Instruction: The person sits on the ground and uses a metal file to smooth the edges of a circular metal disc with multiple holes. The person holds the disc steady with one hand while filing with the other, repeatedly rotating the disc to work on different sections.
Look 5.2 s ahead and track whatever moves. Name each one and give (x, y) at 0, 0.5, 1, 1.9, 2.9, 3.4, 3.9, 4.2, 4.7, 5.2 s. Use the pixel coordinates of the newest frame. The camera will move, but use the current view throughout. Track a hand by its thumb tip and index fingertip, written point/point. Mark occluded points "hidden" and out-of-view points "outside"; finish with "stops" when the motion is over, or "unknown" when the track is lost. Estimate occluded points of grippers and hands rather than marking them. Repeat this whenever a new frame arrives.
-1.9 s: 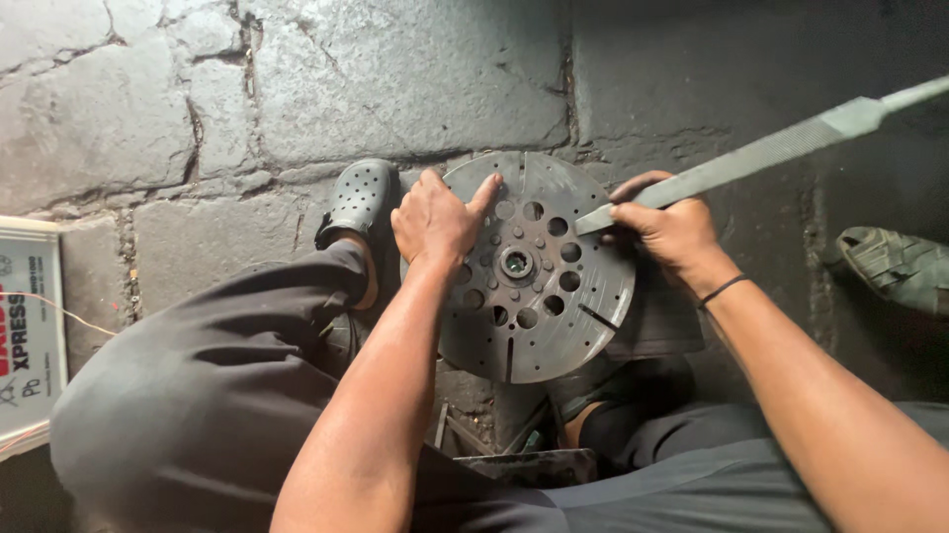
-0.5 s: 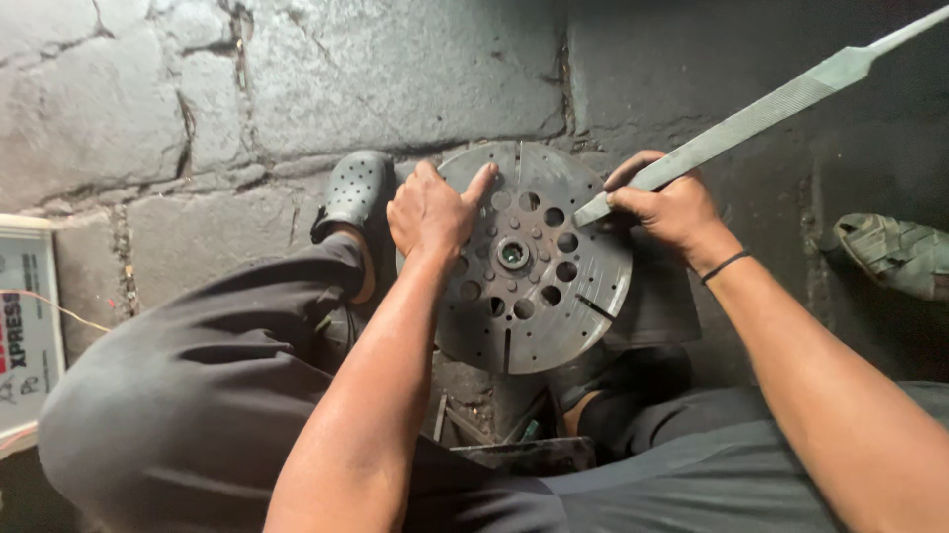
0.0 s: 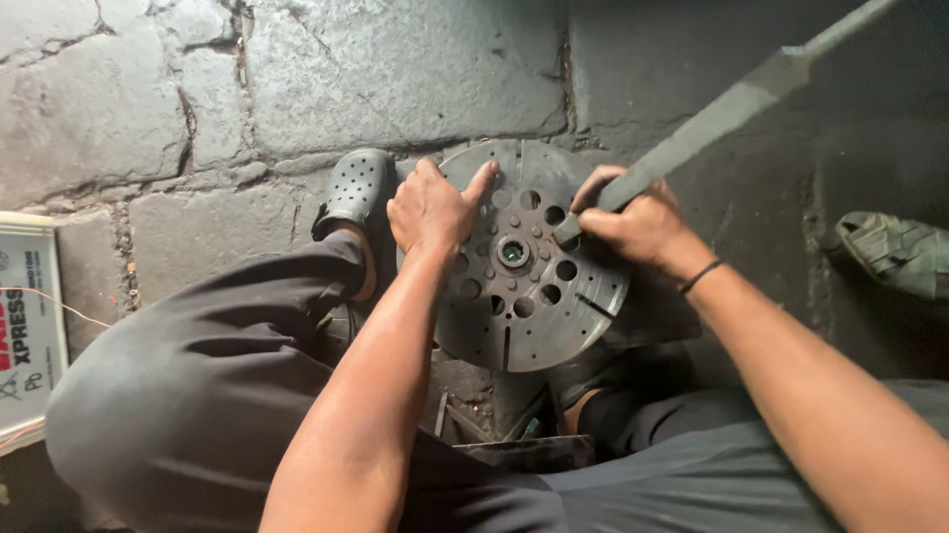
long flat metal file: (727, 113) (736, 111) (696, 106) (748, 106) (757, 118) (699, 116) (751, 96) (743, 94) (744, 119) (720, 115)
right hand: (590, 218)/(586, 209) (608, 196)/(605, 189) (584, 216)/(582, 207) (604, 196)/(601, 186) (600, 207)/(595, 196) (581, 222)/(575, 211) (605, 194)/(600, 185) (605, 194)/(601, 185) (585, 215)/(581, 205) (581, 210)/(574, 202)

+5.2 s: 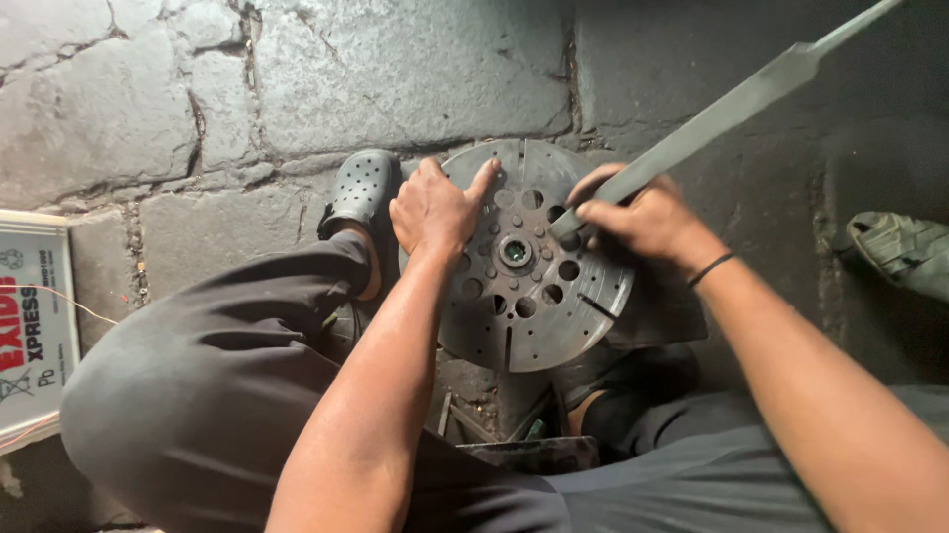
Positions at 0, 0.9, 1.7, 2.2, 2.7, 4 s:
long flat metal file: (728, 111) (765, 129) (743, 159) (750, 120) (762, 104) (715, 117)
right hand: (587, 206)/(579, 199) (601, 201)/(594, 191) (582, 222)/(575, 213) (595, 208)/(585, 201) (606, 200)/(597, 198) (587, 218)/(577, 215)

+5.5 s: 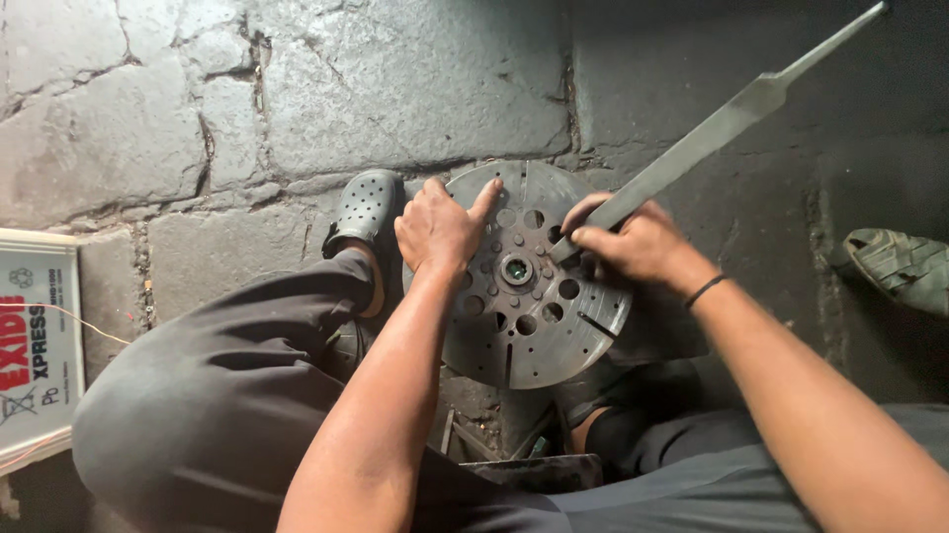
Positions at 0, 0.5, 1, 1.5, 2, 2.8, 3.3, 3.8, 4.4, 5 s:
long flat metal file: (715, 130) (741, 124) (752, 141) (707, 158) (719, 124) (728, 113) (703, 141) (694, 146) (718, 132) (757, 123)
left hand: (500, 182)/(441, 200) (498, 182)/(440, 200) (499, 184)/(439, 200) (498, 186)/(438, 201) (506, 189)/(448, 194) (497, 186)/(441, 182) (500, 177)/(445, 176) (502, 182)/(448, 180) (503, 185)/(447, 184) (501, 190)/(445, 190)
right hand: (586, 234)/(579, 228) (601, 211)/(593, 208) (596, 226)/(587, 221) (578, 241)/(568, 234) (588, 226)/(579, 220) (595, 205)/(589, 200) (604, 196)/(597, 189) (576, 226)/(568, 218) (580, 219)/(571, 213) (602, 206)/(596, 199)

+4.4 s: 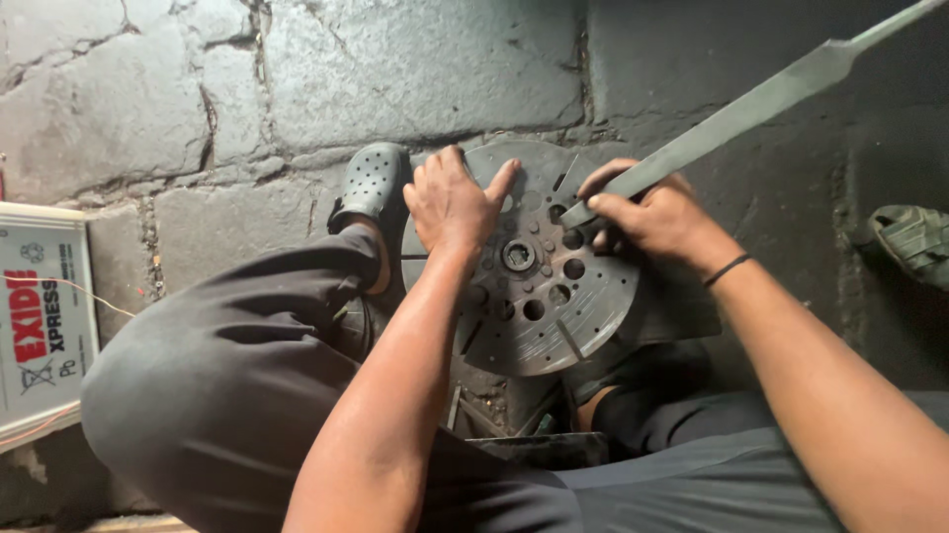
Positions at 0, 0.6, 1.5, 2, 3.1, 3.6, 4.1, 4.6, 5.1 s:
long flat metal file: (749, 111) (790, 102) (744, 161) (732, 169) (728, 187) (727, 163) (760, 130) (730, 154) (755, 123)
right hand: (597, 203)/(588, 197) (621, 189)/(614, 182) (591, 220)/(585, 215) (580, 230)/(574, 222) (578, 232)/(573, 224) (586, 221)/(578, 217) (617, 198)/(609, 195) (593, 223)/(586, 219) (600, 207)/(594, 202)

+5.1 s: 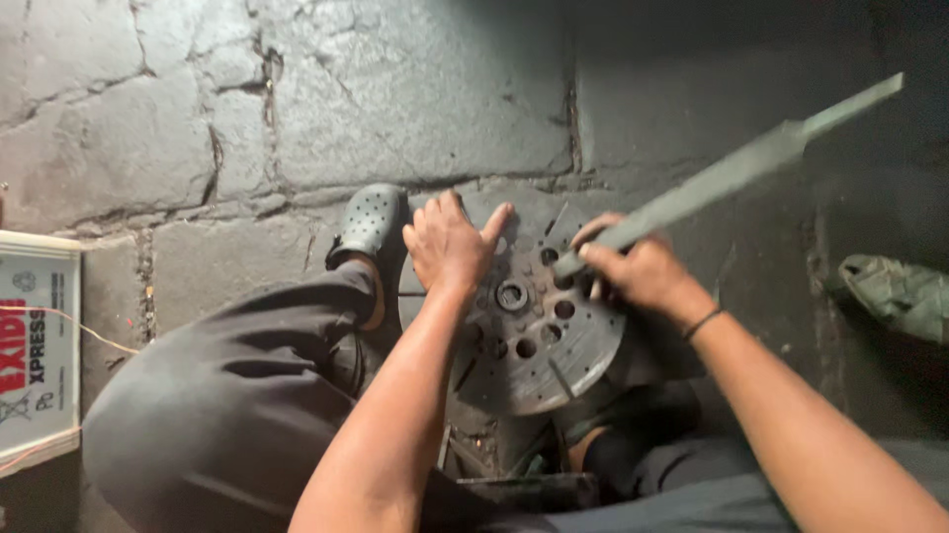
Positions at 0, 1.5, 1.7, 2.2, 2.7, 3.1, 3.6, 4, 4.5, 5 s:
long flat metal file: (727, 176) (723, 165) (748, 177) (729, 193) (741, 149) (754, 155) (720, 179) (716, 182) (751, 152) (731, 190)
right hand: (587, 249)/(581, 243) (589, 248)/(582, 243) (589, 252)/(583, 245) (589, 261)/(583, 254) (606, 235)/(598, 231) (608, 234)/(601, 229) (587, 256)/(583, 252) (581, 261)/(576, 256) (603, 232)/(597, 227) (583, 255)/(581, 251)

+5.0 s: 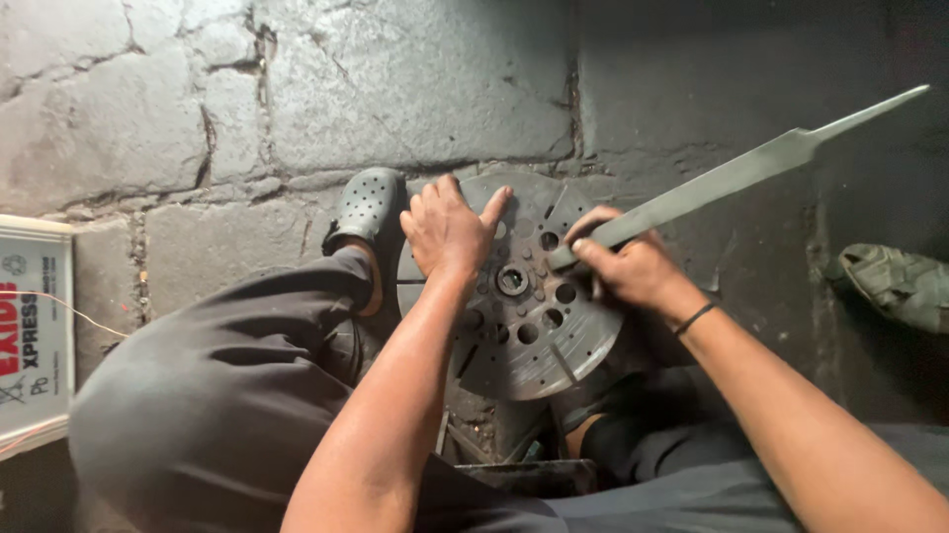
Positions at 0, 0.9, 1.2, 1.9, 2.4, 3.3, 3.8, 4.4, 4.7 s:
long flat metal file: (735, 175) (746, 142) (743, 140) (724, 177) (748, 142) (746, 187) (754, 201) (734, 192) (732, 205)
left hand: (511, 192)/(454, 190) (510, 192)/(454, 193) (511, 192)/(455, 192) (509, 189)/(453, 190) (508, 187)/(452, 189) (508, 189)/(452, 192) (533, 210)/(462, 163) (568, 265)/(486, 159) (568, 233)/(480, 162)
right hand: (584, 243)/(581, 239) (594, 222)/(589, 218) (590, 225)/(584, 221) (570, 243)/(566, 238) (594, 218)/(591, 212) (582, 232)/(580, 226) (638, 196)/(628, 192) (620, 202)/(612, 199) (628, 201)/(618, 198)

